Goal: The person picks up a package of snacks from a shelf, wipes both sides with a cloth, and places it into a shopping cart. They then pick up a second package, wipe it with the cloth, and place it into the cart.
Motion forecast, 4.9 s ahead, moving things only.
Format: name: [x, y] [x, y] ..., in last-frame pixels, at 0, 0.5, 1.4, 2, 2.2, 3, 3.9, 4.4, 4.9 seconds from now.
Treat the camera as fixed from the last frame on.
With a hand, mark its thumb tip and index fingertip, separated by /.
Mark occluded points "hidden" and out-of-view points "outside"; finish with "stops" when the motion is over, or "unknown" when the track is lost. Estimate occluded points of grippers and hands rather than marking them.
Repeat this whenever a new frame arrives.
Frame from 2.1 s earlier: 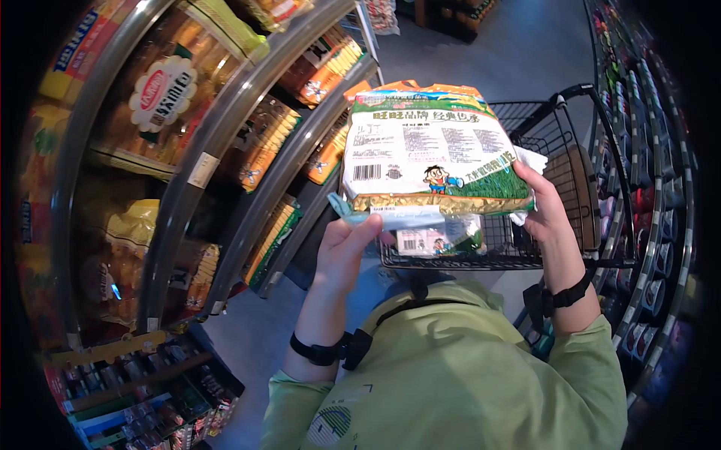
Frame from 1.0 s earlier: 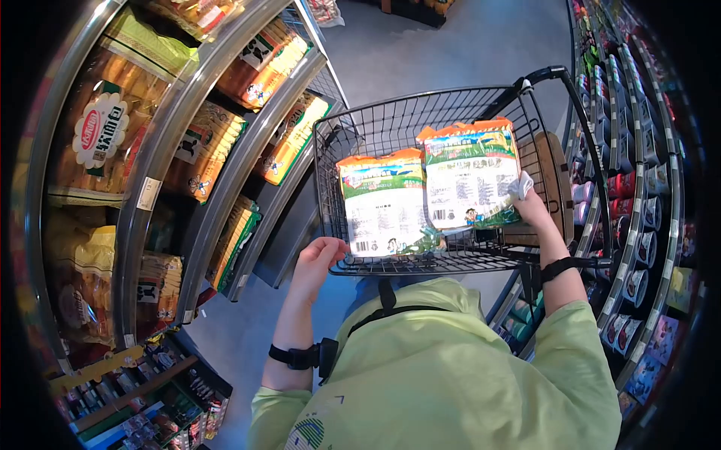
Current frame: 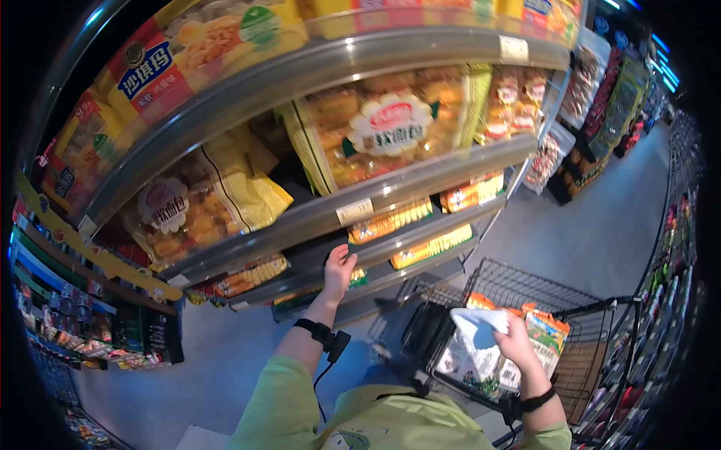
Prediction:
orange rice cracker bag: [389, 220] [397, 243] [416, 291] [521, 332] [557, 348] [520, 280] [579, 281] [548, 287] [534, 296]
white cloth: [478, 335] [421, 238] [473, 342] [547, 339] [550, 341] [502, 362] [586, 346] [495, 364] [550, 328]
left hand: [355, 256]/[347, 246] [362, 242]/[358, 237] [384, 322]/[394, 309] [491, 382]/[498, 351] [505, 401]/[511, 372] [478, 340]/[479, 316] [526, 358]/[515, 288] [480, 344]/[508, 309] [467, 367]/[504, 313]
right hand: [497, 332]/[489, 318] [419, 217]/[419, 207] [486, 334]/[484, 322] [539, 363]/[552, 330] [538, 372]/[556, 335] [499, 397]/[495, 375] [565, 342]/[578, 312] [506, 385]/[493, 371] [536, 361]/[552, 322]

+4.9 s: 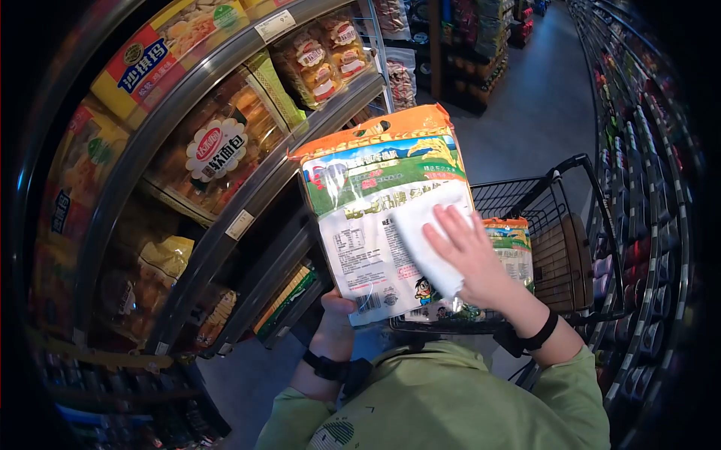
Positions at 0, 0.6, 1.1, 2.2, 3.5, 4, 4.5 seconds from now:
orange rice cracker bag: [437, 302] [437, 302] [437, 302] [437, 302] [437, 302] [437, 302] [459, 264]
orange rice cracker bag: [389, 214] [422, 252] [393, 241] [435, 213] [503, 220] [523, 253] [524, 235]
white cloth: [434, 234] [465, 166] [485, 221] [530, 245] [555, 248] [556, 267] [526, 291]
left hand: [351, 308]/[377, 243] [335, 325]/[367, 265] [335, 289]/[368, 239] [386, 252]/[393, 257] [406, 274]/[405, 243] [469, 286]/[461, 272] [443, 281]/[431, 275]
right hand: [445, 273]/[427, 228] [462, 204]/[459, 156] [475, 248]/[474, 235] [520, 241]/[501, 225] [542, 254]/[528, 240] [548, 280]/[549, 275] [535, 296]/[529, 289]

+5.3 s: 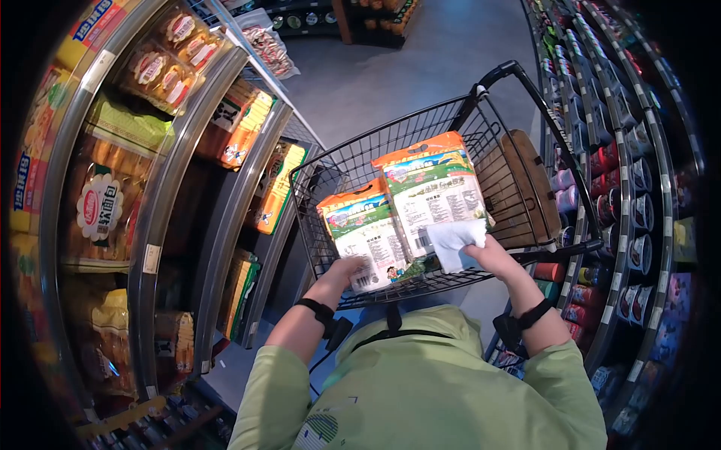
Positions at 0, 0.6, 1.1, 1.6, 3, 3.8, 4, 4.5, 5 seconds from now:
orange rice cracker bag: [365, 237] [326, 236] [324, 222] [330, 222] [346, 229] [317, 214] stops
white cloth: [455, 243] [451, 228] [441, 203] [446, 205] [440, 221] [282, 329] [233, 347] [192, 336] [194, 326]
left hand: [364, 261]/[365, 258] [304, 258]/[304, 250] [276, 243]/[299, 237] [273, 246]/[300, 243] [346, 276]/[308, 246] [240, 354]/[229, 351] [212, 374]/[202, 372] [195, 373]/[182, 376] [186, 370]/[178, 366]
right hand: [465, 249]/[458, 236] [456, 238]/[453, 221] [422, 206]/[408, 199] [426, 210]/[410, 206] [444, 215]/[439, 208] [288, 335]/[282, 321] [237, 351]/[234, 341] [176, 330]/[177, 320] [176, 318]/[180, 313]

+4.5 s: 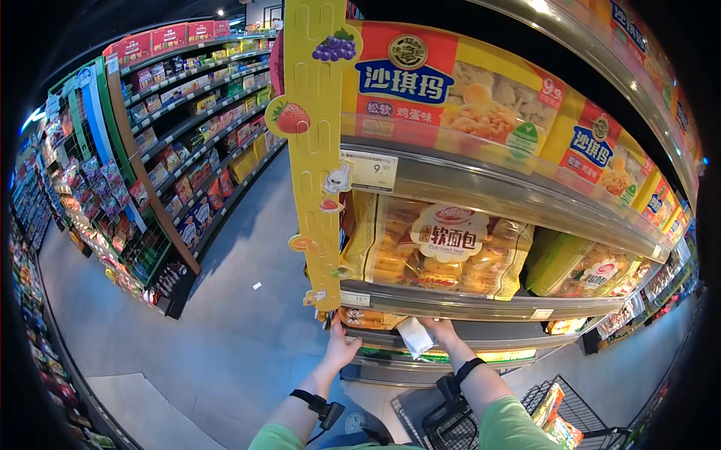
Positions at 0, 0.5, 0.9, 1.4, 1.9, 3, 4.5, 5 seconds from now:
orange rice cracker bag: [372, 319] [390, 324] [397, 326] [421, 349] [493, 394] [557, 444] [572, 434] [573, 425]
white cloth: [415, 336] [436, 343] [432, 340] [463, 376] [540, 423] [591, 425] outside [604, 434]
left hand: [359, 340]/[337, 314] [376, 337]/[360, 314] [377, 318]/[365, 306] [386, 363]/[386, 347] [467, 412]/[467, 403] outside [558, 446]/[559, 434] [560, 437]/[564, 422]
right hand: [420, 317]/[423, 312] [441, 320]/[439, 320] [446, 318]/[441, 317] [470, 350]/[464, 355] [567, 402]/[555, 403] [576, 444]/[592, 423] outside outside/[606, 433]

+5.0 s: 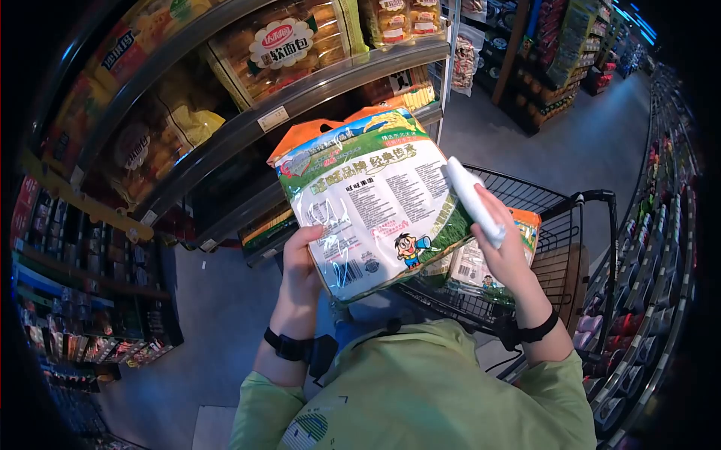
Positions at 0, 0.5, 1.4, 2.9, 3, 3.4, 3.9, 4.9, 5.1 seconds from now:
orange rice cracker bag: [372, 205] [373, 216] [376, 198] [367, 205] [389, 224] [416, 221] [436, 223] [435, 213] [441, 201]
white cloth: [473, 200] [450, 221] [475, 247] [493, 290] [501, 284] [502, 298] [464, 298] [453, 290] [452, 282]
left hand: [320, 228]/[340, 206] [320, 216]/[340, 201] [318, 206]/[335, 184] [301, 237]/[324, 194] [316, 247]/[332, 209] [387, 226]/[387, 196] [423, 233]/[402, 200] [441, 243]/[408, 232] [441, 237]/[410, 222]
right hand: [467, 235]/[473, 197] [456, 259]/[455, 223] [496, 212]/[487, 205] [471, 275]/[473, 267] [494, 240]/[479, 250] [483, 263]/[484, 264] [442, 268]/[451, 252] [442, 257]/[453, 239] [443, 249]/[449, 234]

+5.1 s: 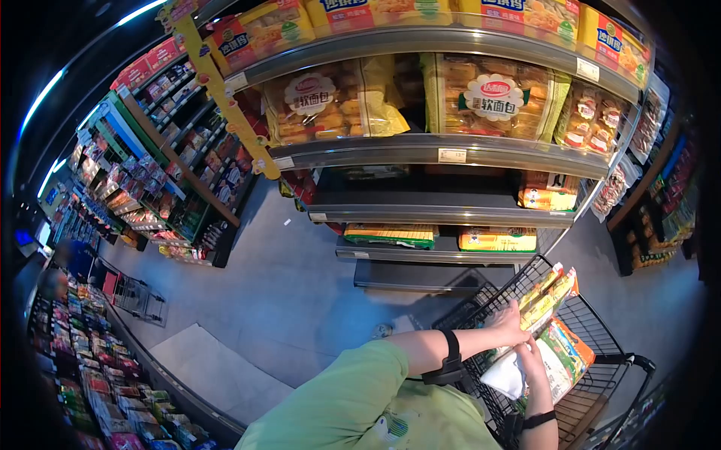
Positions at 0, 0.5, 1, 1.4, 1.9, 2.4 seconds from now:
orange rice cracker bag: [537, 291] [519, 277] [504, 253] stops
orange rice cracker bag: [545, 307] [529, 295] [512, 266] stops
white cloth: [505, 375] [509, 354] [487, 335] [468, 318] [456, 326] [434, 353]
black wire shopping cart: [550, 360] [550, 360] [535, 340] [529, 330] [522, 341] [512, 366]
left hand: [527, 336]/[511, 309] [508, 307]/[495, 268] [367, 260]/[367, 258] [350, 211]/[352, 208] [417, 222]/[424, 220] [459, 262]/[476, 272]
right hand: [517, 344]/[526, 334] [515, 323]/[527, 312] [460, 356]/[473, 346] [467, 321]/[471, 317] [434, 286]/[445, 298] [423, 317]/[422, 331]

